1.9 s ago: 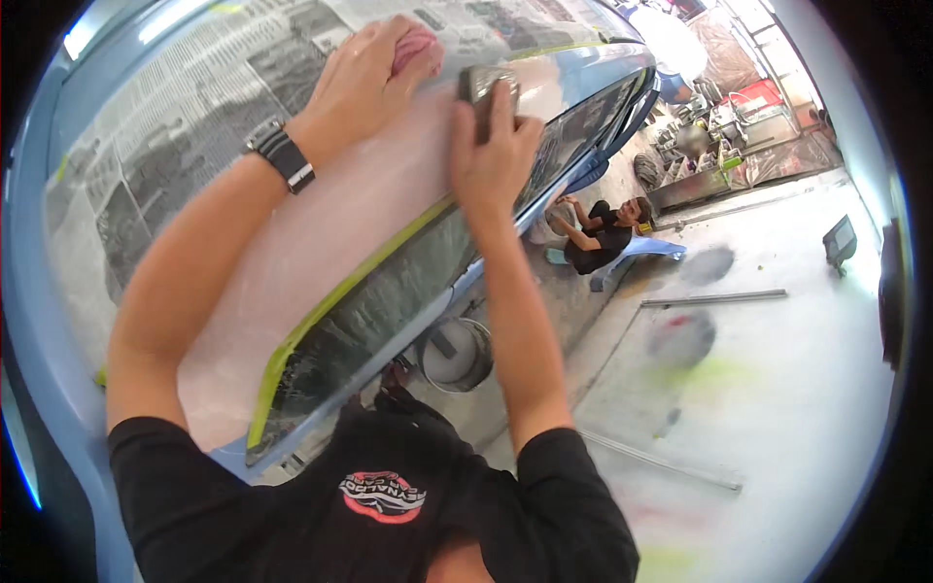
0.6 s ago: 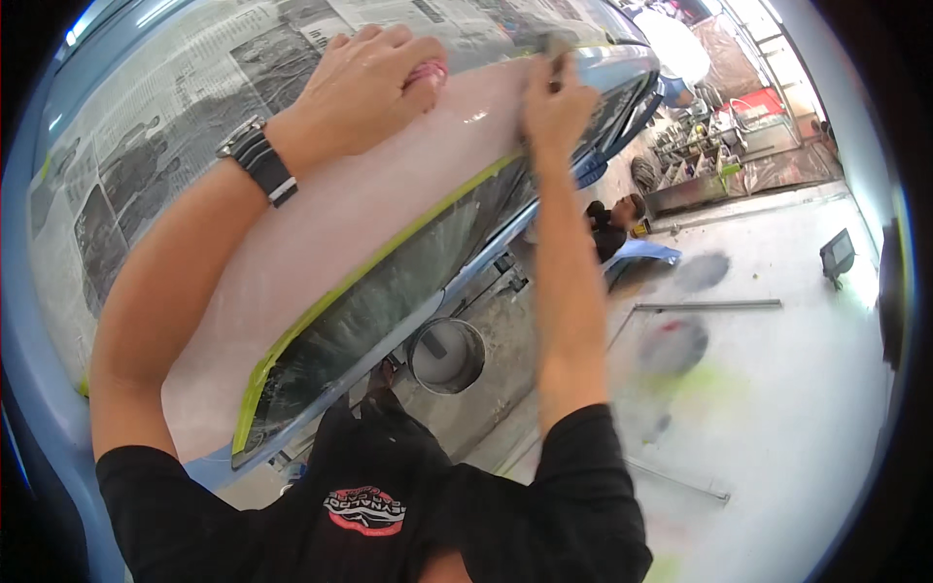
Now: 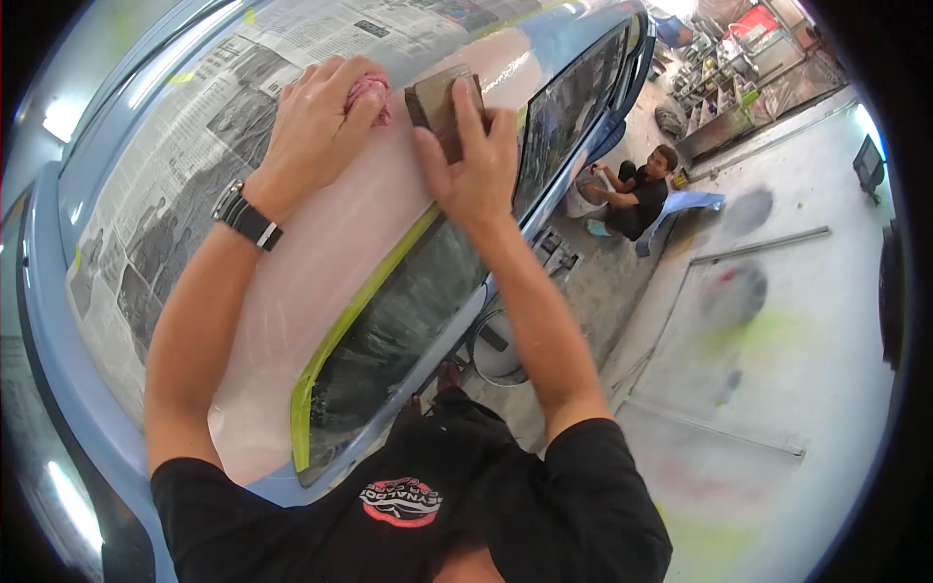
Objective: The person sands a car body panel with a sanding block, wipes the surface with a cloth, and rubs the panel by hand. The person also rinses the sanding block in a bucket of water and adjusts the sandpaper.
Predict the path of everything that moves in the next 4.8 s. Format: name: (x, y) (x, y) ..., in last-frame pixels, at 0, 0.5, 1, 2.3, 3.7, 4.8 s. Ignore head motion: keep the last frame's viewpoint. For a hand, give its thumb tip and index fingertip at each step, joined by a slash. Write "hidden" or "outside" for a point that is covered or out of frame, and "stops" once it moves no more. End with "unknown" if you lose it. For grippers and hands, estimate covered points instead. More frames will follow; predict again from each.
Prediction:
sanding block wrapped in sandpaper: (445, 111) (411, 141) (410, 109) (490, 48) (537, 37) (450, 93)
pink cloth: (369, 98) (339, 71) (329, 70) (337, 64) (365, 52) (329, 73)
left hand: (378, 95)/(381, 83) (335, 47)/(349, 53) (331, 50)/(343, 53) (332, 45)/(343, 44) (369, 45)/(369, 36) (331, 48)/(347, 50)
right hand: (435, 109)/(482, 65) (397, 157)/(438, 94) (400, 121)/(447, 73) (454, 57)/(504, 36) (517, 40)/(559, 30) (435, 106)/(481, 63)

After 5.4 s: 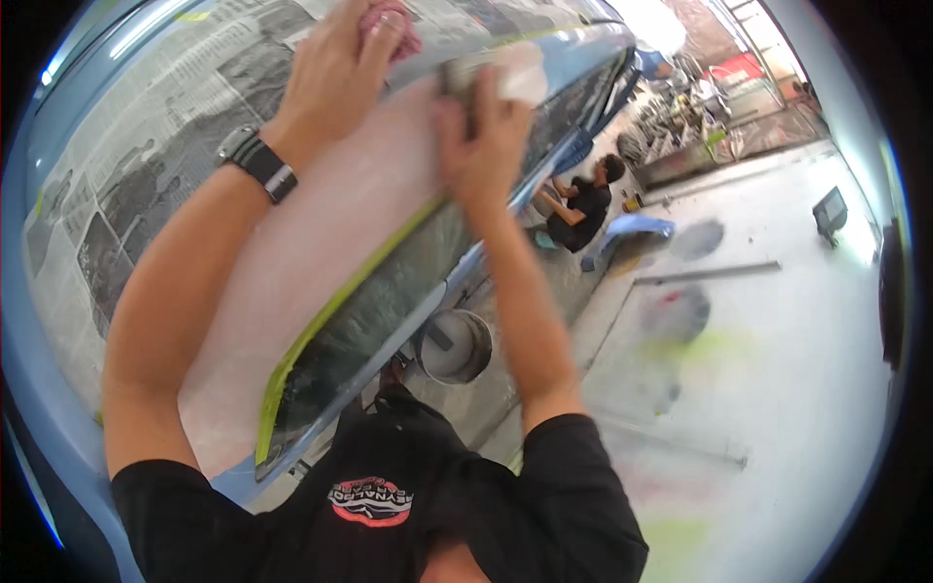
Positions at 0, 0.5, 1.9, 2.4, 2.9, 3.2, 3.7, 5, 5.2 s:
sanding block wrapped in sandpaper: (471, 89) (503, 68) (419, 117) (444, 114) (485, 93) (508, 66) (502, 71) (575, 64) (490, 76)
pink cloth: (388, 31) (388, 31) (364, 39) (366, 37) (373, 36) (362, 39) (375, 36) (428, 61) (383, 62)
left hand: (395, 17)/(392, 15) (391, 15)/(390, 15) (367, 15)/(380, 25) (369, 14)/(381, 24) (380, 15)/(387, 20) (374, 16)/(382, 22) (373, 10)/(383, 21) (430, 68)/(425, 33) (403, 52)/(391, 12)
right hand: (450, 98)/(500, 65) (477, 78)/(525, 54) (412, 121)/(461, 81) (429, 122)/(476, 88) (471, 100)/(515, 78) (481, 87)/(523, 72) (460, 87)/(506, 63) (539, 60)/(568, 55) (459, 94)/(502, 71)

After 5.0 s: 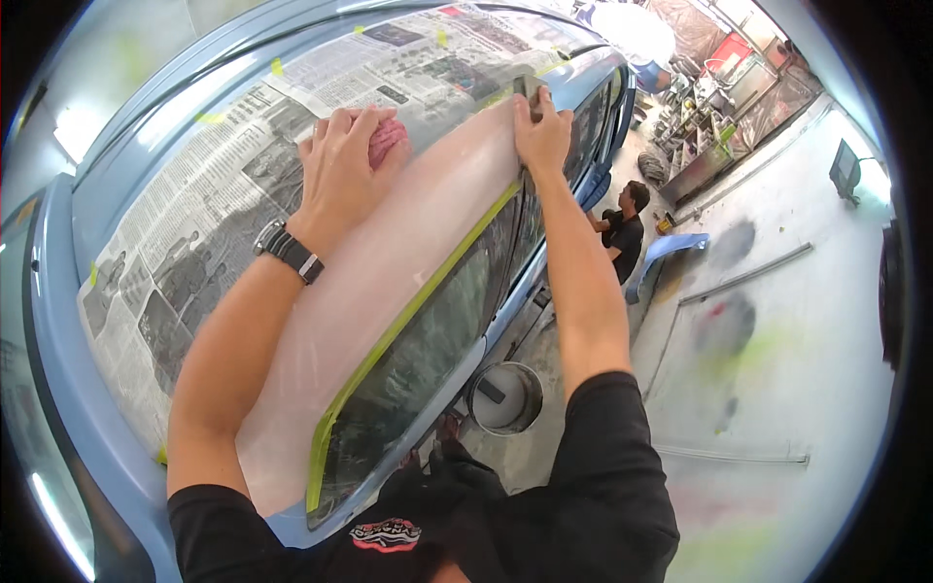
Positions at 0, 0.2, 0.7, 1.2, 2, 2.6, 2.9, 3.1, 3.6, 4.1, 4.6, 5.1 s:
sanding block wrapped in sandpaper: (529, 98) (453, 135) (455, 132) (510, 363) (531, 503) (536, 478) (532, 487) (533, 486) (534, 502) (530, 498) (542, 487) (537, 494)
pink cloth: (385, 141) (348, 151) (337, 161) (341, 153) stops
left hand: (389, 147)/(378, 115) (362, 139)/(344, 104) (329, 130)/(324, 99) (398, 262)/(409, 197) (509, 140)/(510, 93) (407, 273)/(405, 204) (340, 354)/(324, 283) (327, 383)/(308, 309) (475, 186)/(486, 125) (458, 203)/(468, 134) (373, 324)/(372, 234) (385, 306)/(375, 225)
right hand: (495, 105)/(521, 90) (429, 160)/(463, 127) (434, 163)/(466, 127) (528, 365)/(537, 341) (528, 493)/(523, 502) (533, 469)/(531, 473) (527, 479)/(527, 484) (527, 478)/(525, 483) (532, 490)/(528, 496) (527, 487)/(525, 495) (536, 480)/(534, 486) (532, 486)/(531, 491)

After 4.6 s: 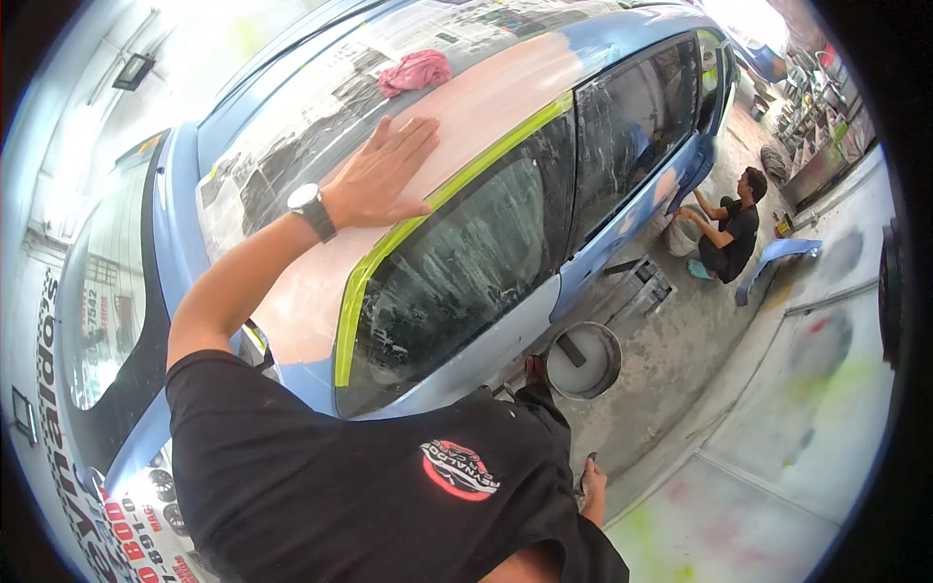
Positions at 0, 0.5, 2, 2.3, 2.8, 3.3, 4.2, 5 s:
sanding block wrapped in sandpaper: (589, 469) (580, 474) (604, 461) (591, 466) (585, 469) (563, 488) (586, 457) (585, 379)
left hand: (431, 208)/(437, 133) (449, 200)/(443, 129) (398, 256)/(371, 193) (363, 303)/(335, 243) (476, 201)/(479, 131) (589, 106)/(590, 56) (388, 271)/(372, 208) (459, 369)/(459, 364)
right hand: (586, 459)/(583, 466) (579, 463)/(577, 469) (597, 452)/(598, 459) (586, 458)/(586, 466) (583, 458)/(582, 464) (565, 475)/(560, 482) (581, 446)/(581, 454) (629, 359)/(583, 339)

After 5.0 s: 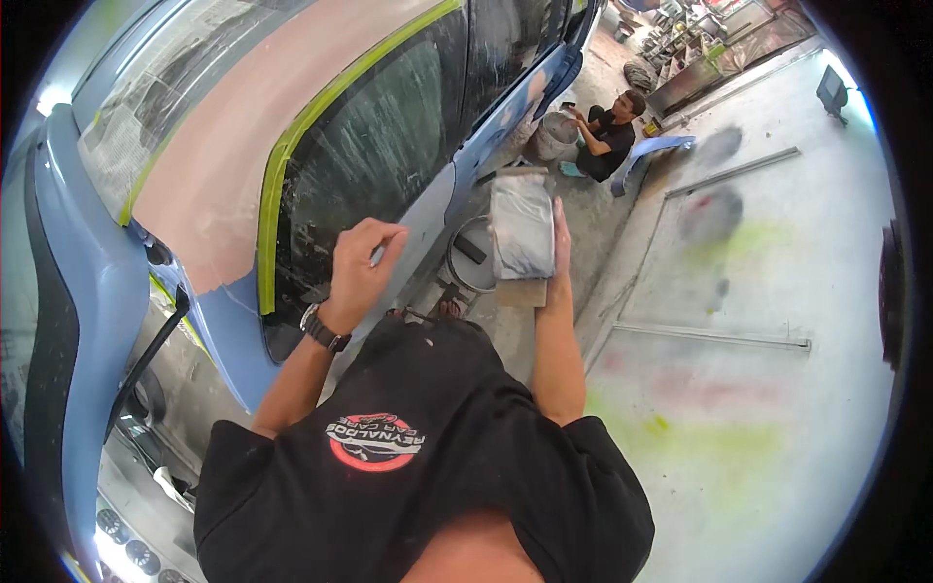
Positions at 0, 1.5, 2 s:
sanding block wrapped in sandpaper: (522, 230) (496, 186) (513, 182)
left hand: (403, 237)/(401, 231) (488, 204)/(484, 193) (494, 195)/(493, 190)
right hand: (559, 201)/(510, 193) (496, 185)/(510, 166) (500, 195)/(527, 166)

